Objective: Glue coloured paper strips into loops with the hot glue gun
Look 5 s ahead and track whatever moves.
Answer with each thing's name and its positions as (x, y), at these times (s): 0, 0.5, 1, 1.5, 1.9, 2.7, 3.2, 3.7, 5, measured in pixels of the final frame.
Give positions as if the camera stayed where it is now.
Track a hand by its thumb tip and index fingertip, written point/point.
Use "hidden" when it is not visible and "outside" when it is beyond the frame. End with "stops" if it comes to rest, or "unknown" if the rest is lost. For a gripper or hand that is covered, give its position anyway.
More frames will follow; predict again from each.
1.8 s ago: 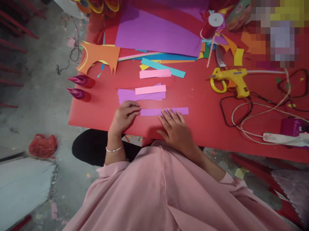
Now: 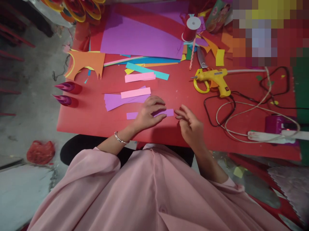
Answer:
yellow hot glue gun: (216, 77) (216, 77) (216, 77) (213, 77) (213, 78) (199, 101) (195, 102) (193, 102) (196, 100)
right hand: (182, 119)/(180, 105) (180, 119)/(177, 105) (181, 120)/(167, 108) (211, 82)/(223, 81) (207, 84)/(219, 83) (203, 106)/(206, 101) (201, 107)/(201, 102) (201, 106)/(199, 102) (203, 104)/(203, 99)

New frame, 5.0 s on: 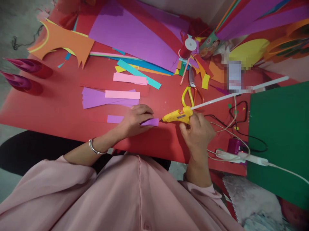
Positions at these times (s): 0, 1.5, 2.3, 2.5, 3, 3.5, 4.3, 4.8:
yellow hot glue gun: (181, 116) (180, 116) (190, 108) (194, 101) stops
purple paper strip: (143, 122) (144, 122) (146, 122) (145, 122) (144, 122) (119, 120) stops
right hand: (186, 120)/(187, 115) (185, 120)/(185, 113) (183, 115)/(195, 107) (188, 106)/(199, 101) (165, 127)/(164, 112) (160, 128)/(155, 123) (159, 129)/(154, 122) (156, 130)/(152, 122)

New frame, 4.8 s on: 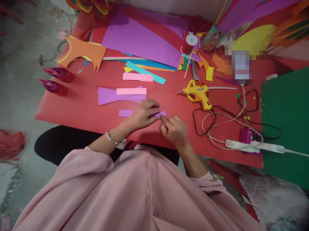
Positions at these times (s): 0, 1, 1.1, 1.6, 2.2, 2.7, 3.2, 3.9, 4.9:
purple paper strip: (129, 114) (144, 114) stops
left hand: (162, 117)/(161, 113) (126, 111)/(126, 111) (126, 111)/(126, 111) (126, 111)/(126, 111) (126, 111)/(125, 111) (118, 110)/(123, 108) (120, 111)/(124, 111) (121, 116)/(124, 115) (121, 116)/(123, 113)

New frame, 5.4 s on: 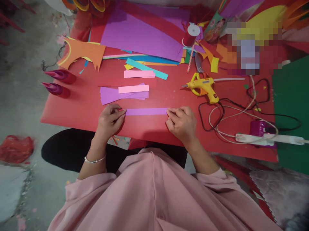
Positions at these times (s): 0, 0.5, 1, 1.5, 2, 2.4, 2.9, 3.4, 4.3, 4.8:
purple paper strip: (145, 112) (146, 111) (147, 112) (146, 112) (147, 112) (147, 112) (148, 112) (149, 112) (147, 112) (160, 112)
pink paper strip: (134, 89) (134, 89) (134, 89) (134, 89) (134, 89) (134, 89) (134, 89) (134, 89) (145, 83) (161, 100)
left hand: (124, 114)/(127, 112) (124, 115)/(127, 112) (124, 114)/(127, 112) (122, 113)/(125, 112) (124, 95)/(129, 95) (139, 102)/(144, 102) (137, 90)/(141, 89) (135, 78)/(139, 77) (142, 89)/(142, 82) (160, 103)/(159, 100)
right hand: (170, 117)/(165, 111) (169, 117)/(165, 111) (173, 115)/(171, 108) (160, 122)/(167, 103) (159, 123)/(167, 104) (158, 123)/(167, 104) (157, 123)/(166, 105) (157, 123)/(168, 105) (158, 123)/(168, 105) (163, 119)/(169, 104)

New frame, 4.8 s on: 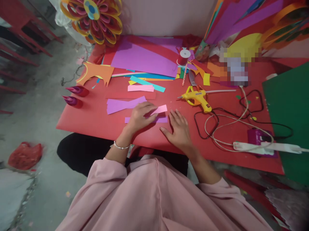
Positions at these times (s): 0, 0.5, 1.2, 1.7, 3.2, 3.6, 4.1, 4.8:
purple paper strip: (158, 120) (158, 120) (158, 120) (158, 120) (155, 123) (145, 122) (135, 119) (135, 119)
pink paper strip: (157, 110) (159, 111) (161, 112) (161, 116) (154, 119) stops
left hand: (157, 112)/(157, 109) (157, 114)/(158, 112) (159, 116)/(158, 113) (159, 118)/(158, 117) (151, 123)/(149, 118) (142, 127)/(140, 121) (142, 128)/(141, 123) (141, 129)/(141, 124)
right hand: (161, 127)/(167, 113) (179, 116)/(176, 114) (189, 103)/(203, 100) (191, 104)/(205, 97) (168, 123)/(167, 115) (159, 131)/(159, 121) (154, 135)/(152, 125) (154, 135)/(152, 126)

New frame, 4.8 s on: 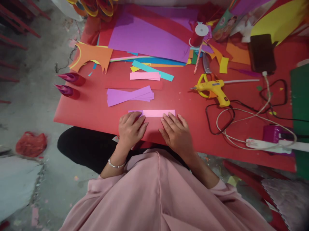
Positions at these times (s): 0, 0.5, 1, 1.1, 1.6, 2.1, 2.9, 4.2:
purple paper strip: (139, 113) (138, 113) (147, 115) (147, 114) (132, 123) (132, 123) (132, 123) (162, 112)
pink paper strip: (159, 113) (153, 113) (151, 111) (152, 109) (160, 113) (166, 116) (164, 115) (150, 110)
left hand: (146, 123)/(146, 118) (146, 122)/(146, 118) (143, 120)/(143, 118) (141, 119)/(141, 116) (163, 105)/(166, 105) (172, 107)/(171, 104) (170, 107)/(169, 105) (149, 108)/(142, 103)
right hand: (161, 130)/(158, 120) (158, 115)/(157, 109) (157, 114)/(159, 112) (156, 113)/(158, 113) (171, 114)/(169, 111) (217, 99)/(219, 91) (221, 89)/(218, 85) (169, 115)/(165, 105)

